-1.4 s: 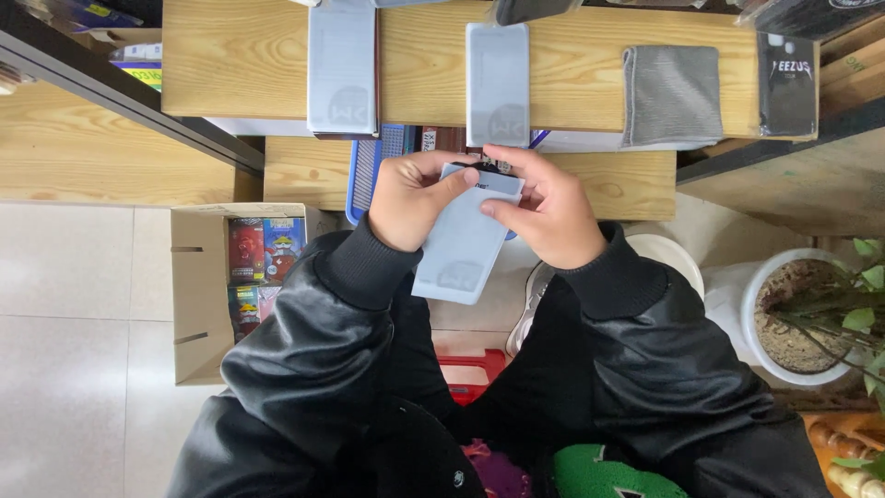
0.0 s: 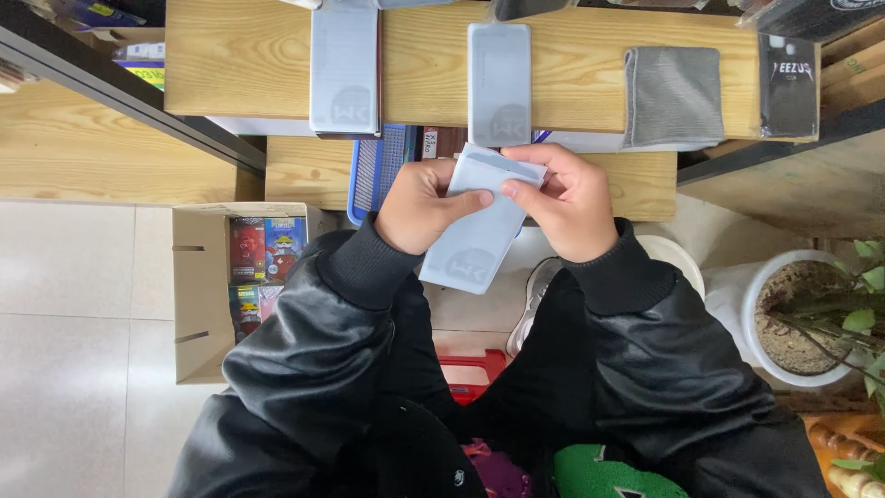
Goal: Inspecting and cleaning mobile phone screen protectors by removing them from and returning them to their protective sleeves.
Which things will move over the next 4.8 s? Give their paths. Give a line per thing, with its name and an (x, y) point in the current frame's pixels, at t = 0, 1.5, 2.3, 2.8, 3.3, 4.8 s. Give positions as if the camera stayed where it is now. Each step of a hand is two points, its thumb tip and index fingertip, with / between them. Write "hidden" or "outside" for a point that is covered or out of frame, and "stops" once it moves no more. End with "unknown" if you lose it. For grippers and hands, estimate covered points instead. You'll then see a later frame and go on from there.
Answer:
white protective sleeve with round logo: (480, 221) (467, 186) (494, 234) (474, 239) (438, 188) (463, 171)
left hand: (492, 196)/(489, 181) (434, 134)/(443, 157) (494, 187)/(484, 205) (460, 166)/(450, 213) (372, 114)/(402, 135) (450, 166)/(444, 150)
right hand: (505, 184)/(506, 154) (458, 238)/(451, 224) (515, 182)/(507, 193) (499, 188)/(499, 201) (451, 256)/(453, 274) (581, 123)/(548, 135)

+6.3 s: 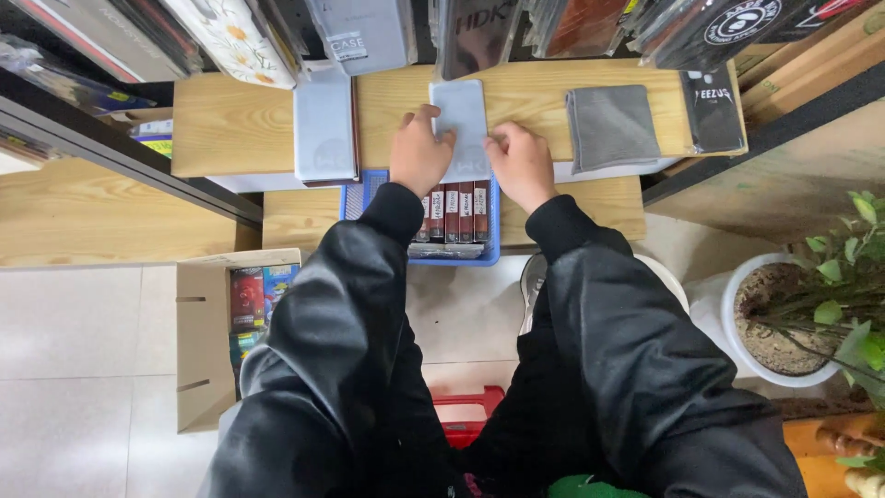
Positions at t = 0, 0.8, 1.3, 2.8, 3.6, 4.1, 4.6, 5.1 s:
white protective sleeve with round logo: (460, 129) (460, 129) (458, 137) (498, 133) (434, 159) (431, 194) (442, 203) (448, 241)
black screen protector with winged emblem: hidden hidden hidden hidden hidden hidden (442, 144) (453, 166)
left hand: (448, 132)/(435, 114) (446, 172)/(439, 140) (453, 184)/(450, 157) (437, 177)/(436, 149) (423, 120)/(427, 118) (384, 122)/(474, 136) (415, 133)/(497, 169) (444, 194)/(497, 201)
right hand: (488, 141)/(494, 134) (470, 163)/(496, 141) (476, 160)/(491, 153) (515, 153)/(513, 161) (460, 177)/(470, 187) (431, 243)/(437, 258) (438, 239)/(443, 247) (523, 181)/(479, 167)

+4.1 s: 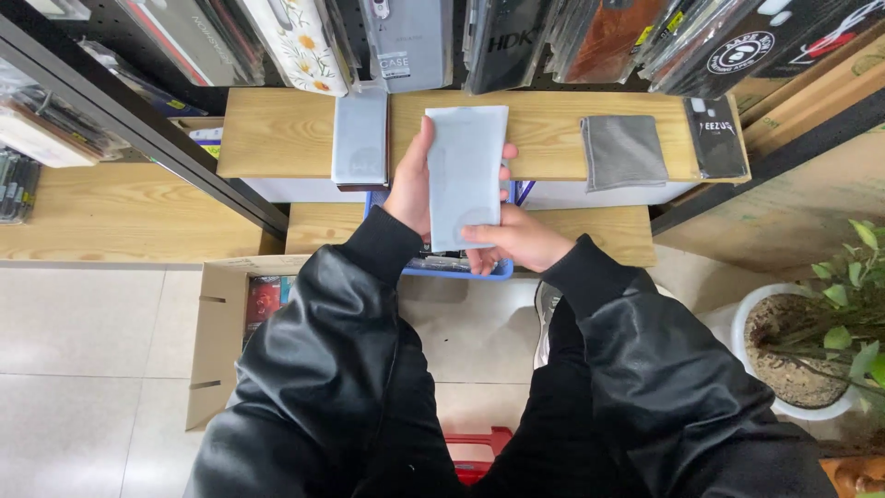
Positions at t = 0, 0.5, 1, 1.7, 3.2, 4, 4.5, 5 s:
white protective sleeve with round logo: (465, 178) (477, 184) (482, 216) (502, 263) (485, 300) (468, 269) (448, 251) (413, 227)
black screen protector with winged emblem: hidden (477, 136) (486, 154) (526, 213) (527, 217) (480, 263) (458, 244) (421, 224)
left hand: (427, 114)/(504, 132) (460, 115)/(525, 161) (478, 176)/(523, 190) (514, 234)/(553, 237) (475, 220)/(554, 256) (444, 198)/(519, 217) (423, 193)/(470, 179) (373, 170)/(444, 167)
right hand: (457, 233)/(461, 249) (466, 226)/(469, 234) (547, 172)/(508, 160) (551, 191)/(545, 198) (591, 138)/(531, 137) (536, 194)/(496, 158) (482, 247)/(461, 182) (453, 318)/(414, 263)

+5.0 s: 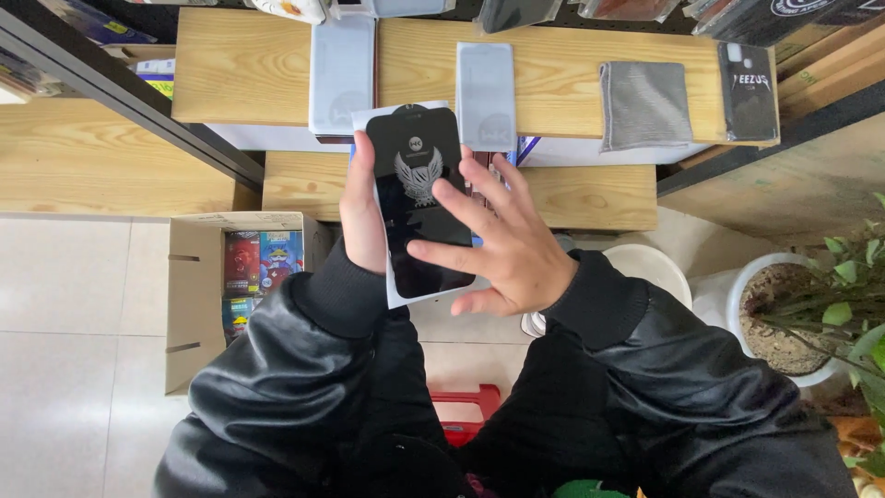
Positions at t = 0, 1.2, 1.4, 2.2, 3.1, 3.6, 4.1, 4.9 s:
white protective sleeve with round logo: (411, 208) (447, 243) (445, 246) (438, 231) (444, 239) (419, 218) (448, 250) (443, 237)
black screen protector with winged emblem: (420, 202) (459, 242) (460, 244) (443, 227) (457, 236) (421, 207) (457, 248) (455, 232)
left hand: (361, 133)/(450, 130) (435, 167)/(497, 166) (439, 168)/(508, 197) (404, 150)/(477, 149) (424, 162)/(500, 169) (363, 142)/(450, 154) (436, 172)/(481, 153) (421, 159)/(473, 145)
right hand: (456, 314)/(410, 247) (506, 239)/(466, 170) (515, 220)/(481, 144) (454, 301)/(408, 243) (505, 231)/(483, 149) (440, 332)/(395, 275) (477, 254)/(445, 188) (490, 210)/(478, 137)

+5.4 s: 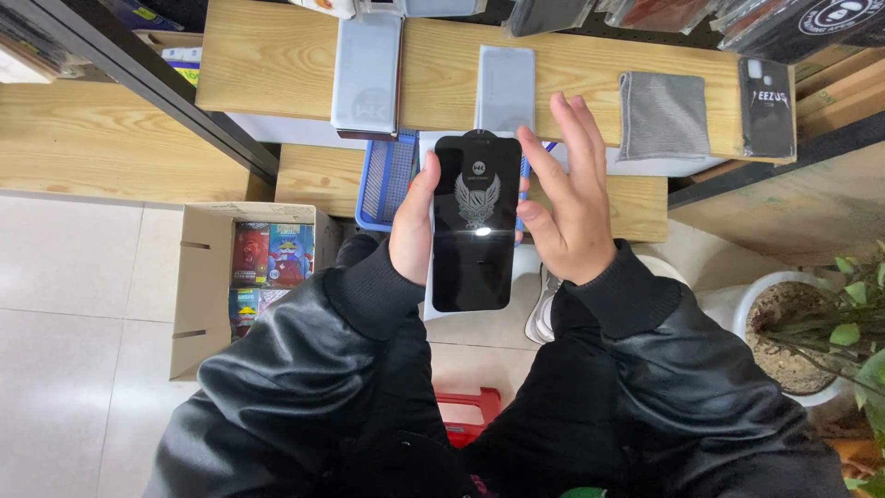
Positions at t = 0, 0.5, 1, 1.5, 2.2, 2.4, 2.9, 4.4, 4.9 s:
white protective sleeve with round logo: (466, 230) (467, 217) (430, 190) (397, 174) (414, 198) (412, 199) (419, 204) (495, 344) (475, 341)
black screen protector with winged emblem: (476, 221) (473, 220) (437, 191) (405, 171) (416, 189) (413, 192) (425, 195) (525, 357) (492, 346)
left hand: (428, 145)/(507, 161) (427, 153)/(494, 162) (378, 127)/(475, 126) (324, 122)/(410, 103) (336, 128)/(399, 93) (336, 128)/(401, 96) (349, 126)/(410, 106) (538, 331)/(541, 230) (539, 357)/(521, 242)
right hand: (518, 203)/(518, 129) (518, 240)/(512, 142) (508, 280)/(477, 196) (515, 319)/(466, 245) (514, 328)/(465, 264) (521, 328)/(474, 259) (511, 346)/(465, 275) (557, 399)/(508, 304) (540, 375)/(509, 294)

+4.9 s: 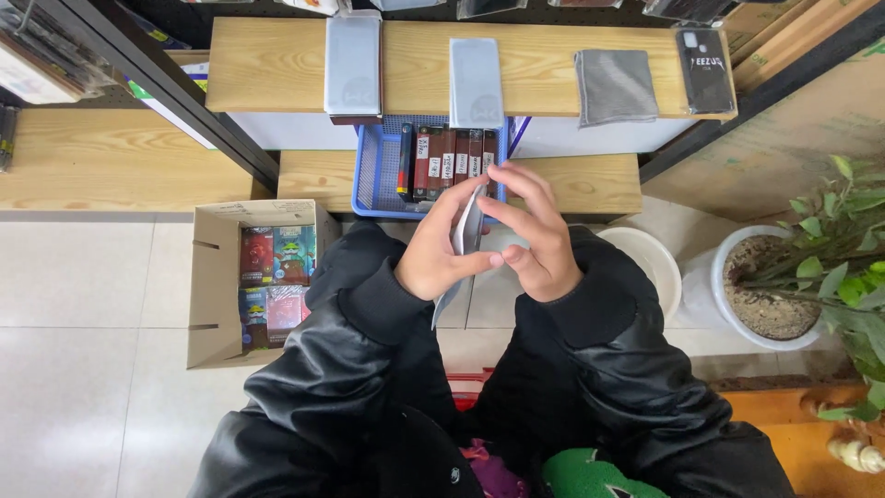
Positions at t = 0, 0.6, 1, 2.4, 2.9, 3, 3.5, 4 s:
white protective sleeve with round logo: (456, 253) (461, 213) (478, 175) (450, 127) (439, 126) (440, 125) (444, 127) (457, 126)
black screen protector with winged emblem: (469, 249) (473, 228) (490, 191) (531, 125) (528, 131) (529, 127) (525, 129) (523, 119)
left hand: (509, 257)/(487, 168) (503, 245)/(467, 153) (523, 207)/(483, 113) (476, 110)/(457, 66) (463, 99)/(444, 60) (465, 103)/(445, 63) (470, 107)/(451, 66) (453, 103)/(470, 101)
right hand: (506, 255)/(478, 200) (500, 213)/(483, 165) (493, 177)/(484, 133) (587, 77)/(520, 61) (586, 71)/(516, 65) (587, 59)/(499, 74) (574, 74)/(511, 62) (566, 87)/(518, 61)

